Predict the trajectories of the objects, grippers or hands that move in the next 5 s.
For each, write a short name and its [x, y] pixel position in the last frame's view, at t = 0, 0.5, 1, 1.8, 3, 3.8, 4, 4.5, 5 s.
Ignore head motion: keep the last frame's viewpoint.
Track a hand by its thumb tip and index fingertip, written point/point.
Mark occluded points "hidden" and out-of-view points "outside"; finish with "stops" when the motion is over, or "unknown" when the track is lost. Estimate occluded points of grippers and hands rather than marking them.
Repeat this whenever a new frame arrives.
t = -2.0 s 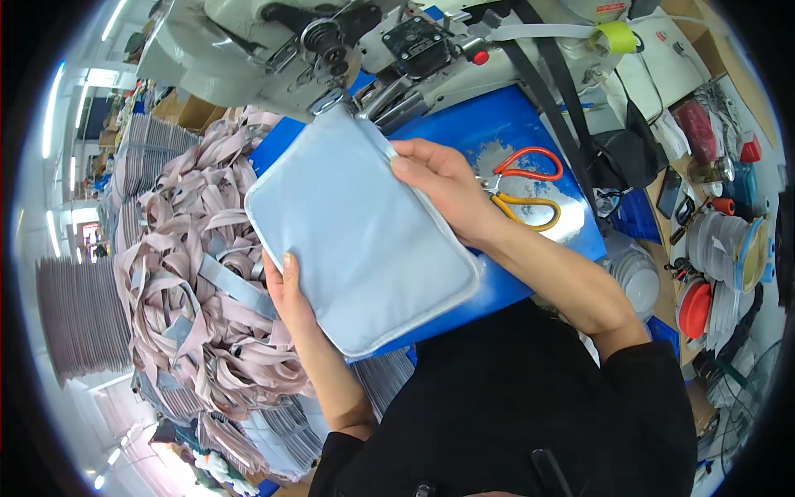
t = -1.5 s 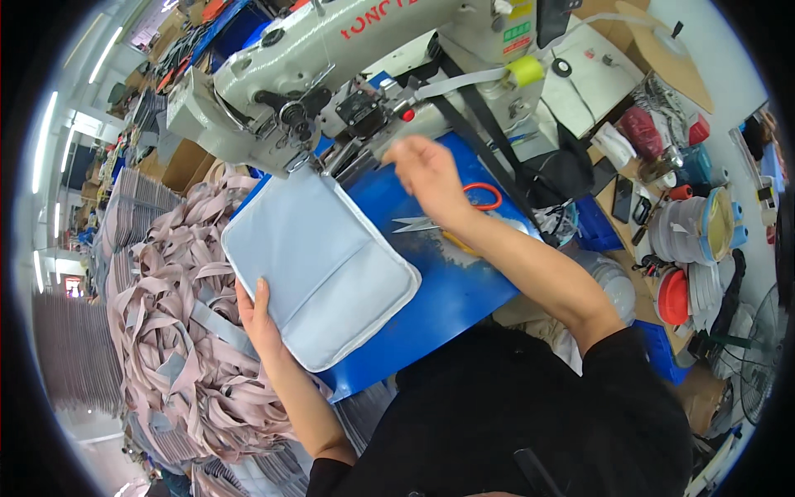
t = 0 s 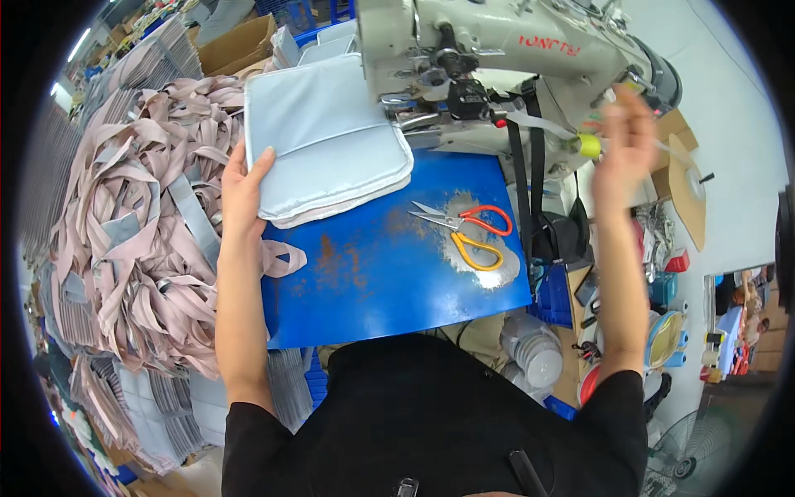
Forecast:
light blue fabric pouch with bound edges: [323, 139] [358, 133] [330, 171] [323, 197] [313, 74] stops
scissors with red and yellow handles: [460, 225] [460, 225] [460, 225] [420, 220] [427, 233] [512, 185] [516, 182] [502, 183] [496, 184]
left hand: [273, 152]/[264, 133] [309, 185]/[282, 154] [285, 239]/[259, 214] [281, 237]/[266, 217] [267, 72]/[238, 71] [402, 133]/[381, 113] stops

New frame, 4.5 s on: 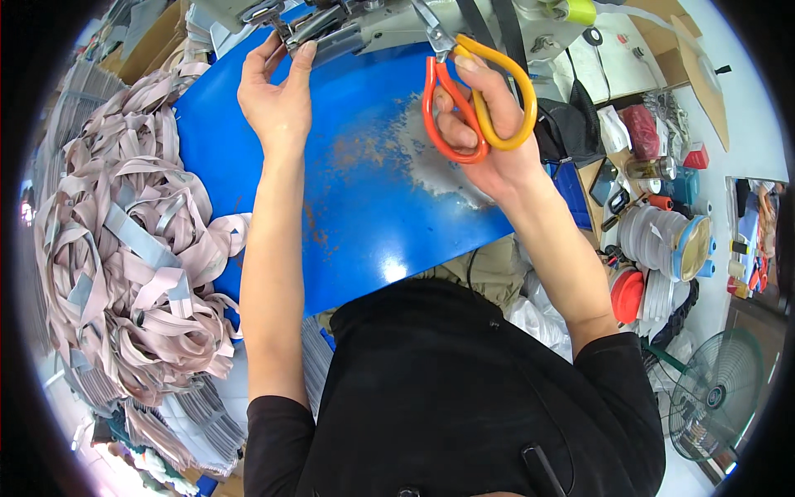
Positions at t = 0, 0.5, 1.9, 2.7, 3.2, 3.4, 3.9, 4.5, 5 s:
scissors with red and yellow handles: [453, 65] [444, 68] [397, 93] [411, 99] [370, 96] [358, 103] [356, 107] [347, 105] [313, 113]
left hand: [314, 46]/[281, 36] [312, 46]/[281, 37] [315, 47]/[283, 36] [316, 47]/[284, 35] [314, 46]/[282, 35] [317, 47]/[286, 36] [311, 50]/[290, 43] [299, 54]/[296, 54] [298, 48]/[295, 46]
right hand: [470, 64]/[458, 82] [460, 64]/[445, 78] [410, 93]/[400, 119] [422, 109]/[408, 120] [378, 100]/[369, 122] [373, 107]/[367, 122] [368, 111]/[362, 126] [368, 107]/[362, 128] [321, 119]/[310, 111]

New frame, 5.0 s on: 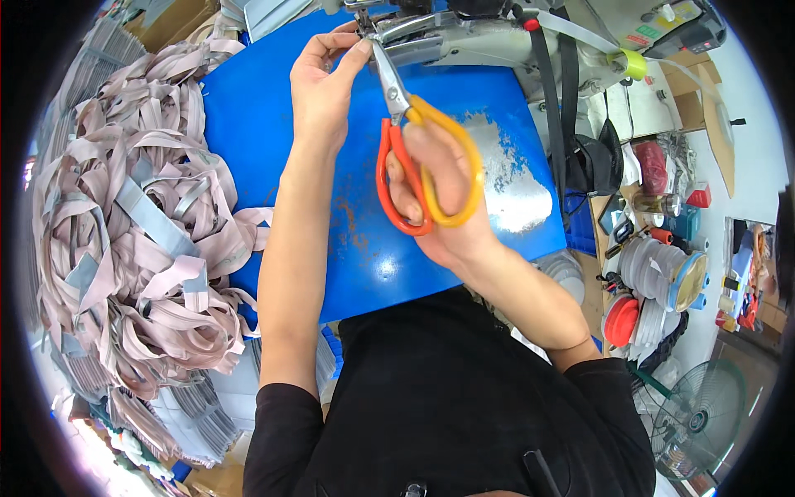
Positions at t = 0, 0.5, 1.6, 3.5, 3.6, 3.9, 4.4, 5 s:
scissors with red and yellow handles: [404, 122] [457, 163] [452, 160] [483, 164] stops
blue-grey fabric panel with mesh pocket: hidden hidden hidden [228, 314] [243, 305] [320, 216] [357, 273] [358, 267]
pink zipper loop with blue-grey section: hidden hidden hidden [334, 130] [339, 130] [338, 147] [337, 175] [330, 175]
left hand: [367, 44]/[360, 41] [312, 124]/[301, 101] unknown
right hand: [408, 129]/[385, 116] [449, 182]/[458, 149] [470, 174]/[465, 152] [376, 92]/[316, 159] [372, 100]/[312, 184] [358, 192]/[356, 207] [383, 246]/[399, 226] [399, 231]/[387, 213]

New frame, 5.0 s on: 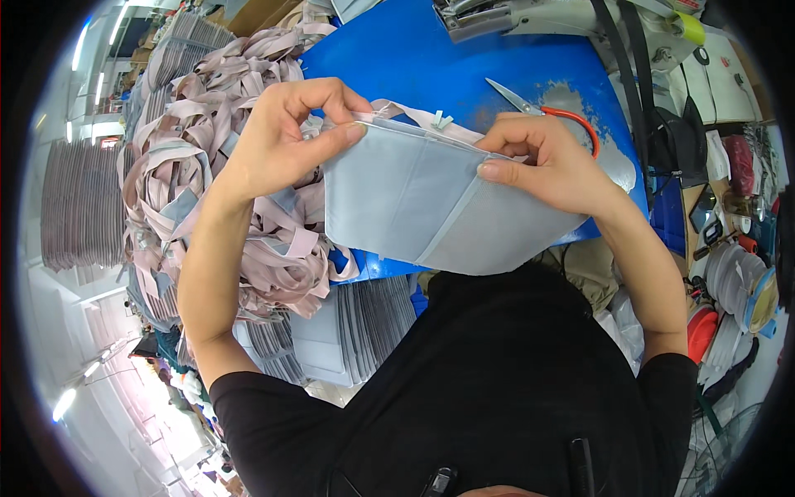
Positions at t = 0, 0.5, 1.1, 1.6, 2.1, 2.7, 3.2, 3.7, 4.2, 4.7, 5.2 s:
blue-grey fabric panel with mesh pocket: [441, 203] [436, 206] [417, 155] [409, 114] [404, 110] [400, 61] [390, 38] [396, 20] [391, 22] [411, 26] [367, 72]
pink zipper loop with blue-grey section: [420, 119] [421, 123] hidden hidden hidden hidden [477, 130] [461, 81] [467, 85] [485, 98] [453, 108]
left hand: [356, 135]/[340, 136] [353, 133]/[334, 139] [377, 39]/[358, 44] outside outside [384, 134]/[437, 79] [359, 96]/[428, 53] [352, 50]/[391, 15] [345, 48]/[383, 13] [380, 64]/[410, 25] [329, 121]/[358, 87]
right hand: [482, 175]/[473, 161] [480, 177]/[483, 171] [467, 119]/[471, 130] [454, 51]/[448, 54] [445, 30]/[441, 40] [464, 40]/[449, 48] [470, 66]/[451, 55] [466, 59]/[446, 47] [462, 62]/[447, 48] [489, 104]/[480, 91] [447, 97]/[438, 97]

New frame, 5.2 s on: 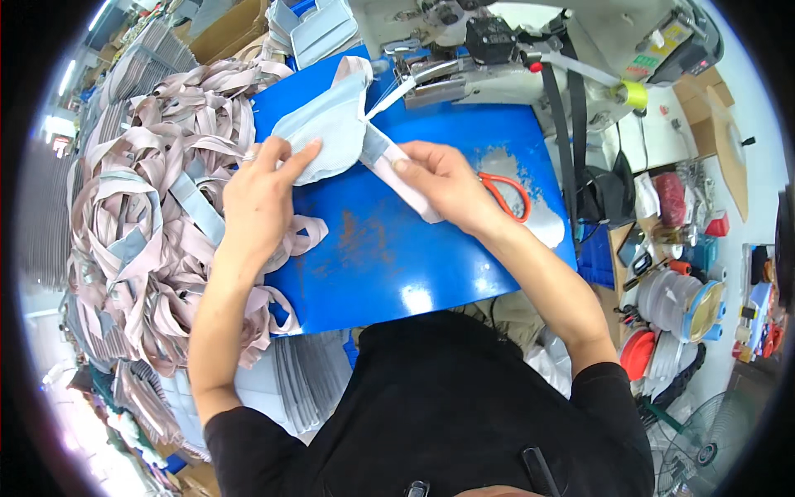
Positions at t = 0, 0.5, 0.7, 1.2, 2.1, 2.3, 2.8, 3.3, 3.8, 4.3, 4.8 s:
blue-grey fabric panel with mesh pocket: [323, 130] [282, 91] [222, 82] [323, 143] stops
pink zipper loop with blue-grey section: [397, 171] [376, 197] [415, 237] [421, 226] [375, 231] [373, 229] [384, 236] stops
long pale grey binding tape: [581, 68] [581, 68] [581, 68] [581, 68] [554, 58] [586, 66] [599, 88] [579, 86] stops
left hand: [281, 177]/[312, 145] [241, 53]/[239, 68] [157, 45]/[156, 68] [338, 198]/[323, 175] [339, 124]/[331, 127] [344, 118]/[332, 121] [403, 95]/[395, 91] [396, 89]/[389, 70] [362, 84]/[375, 87] [398, 82]/[399, 69] [365, 80]/[380, 84]
right hand: [394, 162]/[384, 160] [374, 186]/[368, 197] [459, 267]/[450, 276] [465, 240]/[460, 208] [562, 66]/[580, 78] [627, 84]/[638, 96] [659, 130]/[667, 151] [706, 116]/[710, 102] unknown

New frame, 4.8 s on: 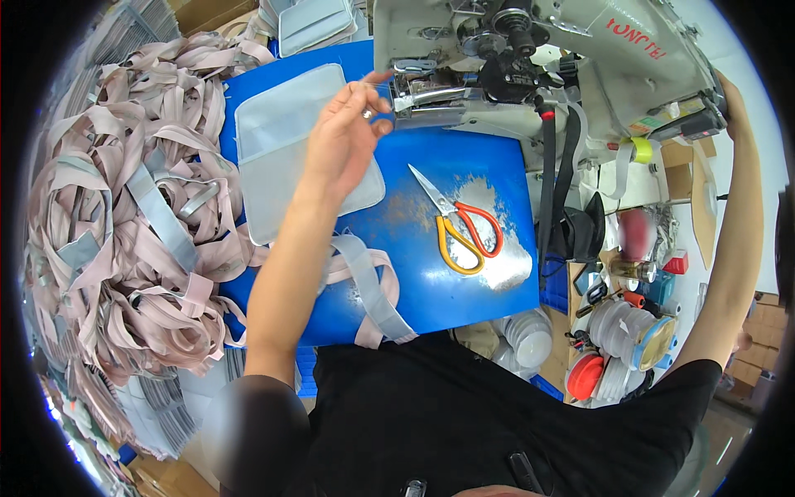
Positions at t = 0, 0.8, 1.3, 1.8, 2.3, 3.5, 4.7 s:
blue-grey fabric panel with mesh pocket: [298, 149] [298, 149] [298, 149] [295, 160] [155, 262] [331, 307] [339, 274]
pink zipper loop with blue-grey section: [370, 283] [370, 283] [371, 270] [446, 250] [428, 268] [374, 285] [407, 221]
left hand: [356, 87]/[371, 95] [346, 115]/[356, 95] [345, 215]/[346, 206] [320, 92]/[315, 60] [57, 316]/[41, 199] [289, 250]/[279, 237] [311, 160]/[294, 149]
right hand: [713, 66]/[701, 68] [723, 131]/[723, 124] [381, 267]/[377, 242] [424, 255]/[419, 214] [393, 231]/[377, 214] [381, 284]/[400, 280] [387, 253]/[382, 245]

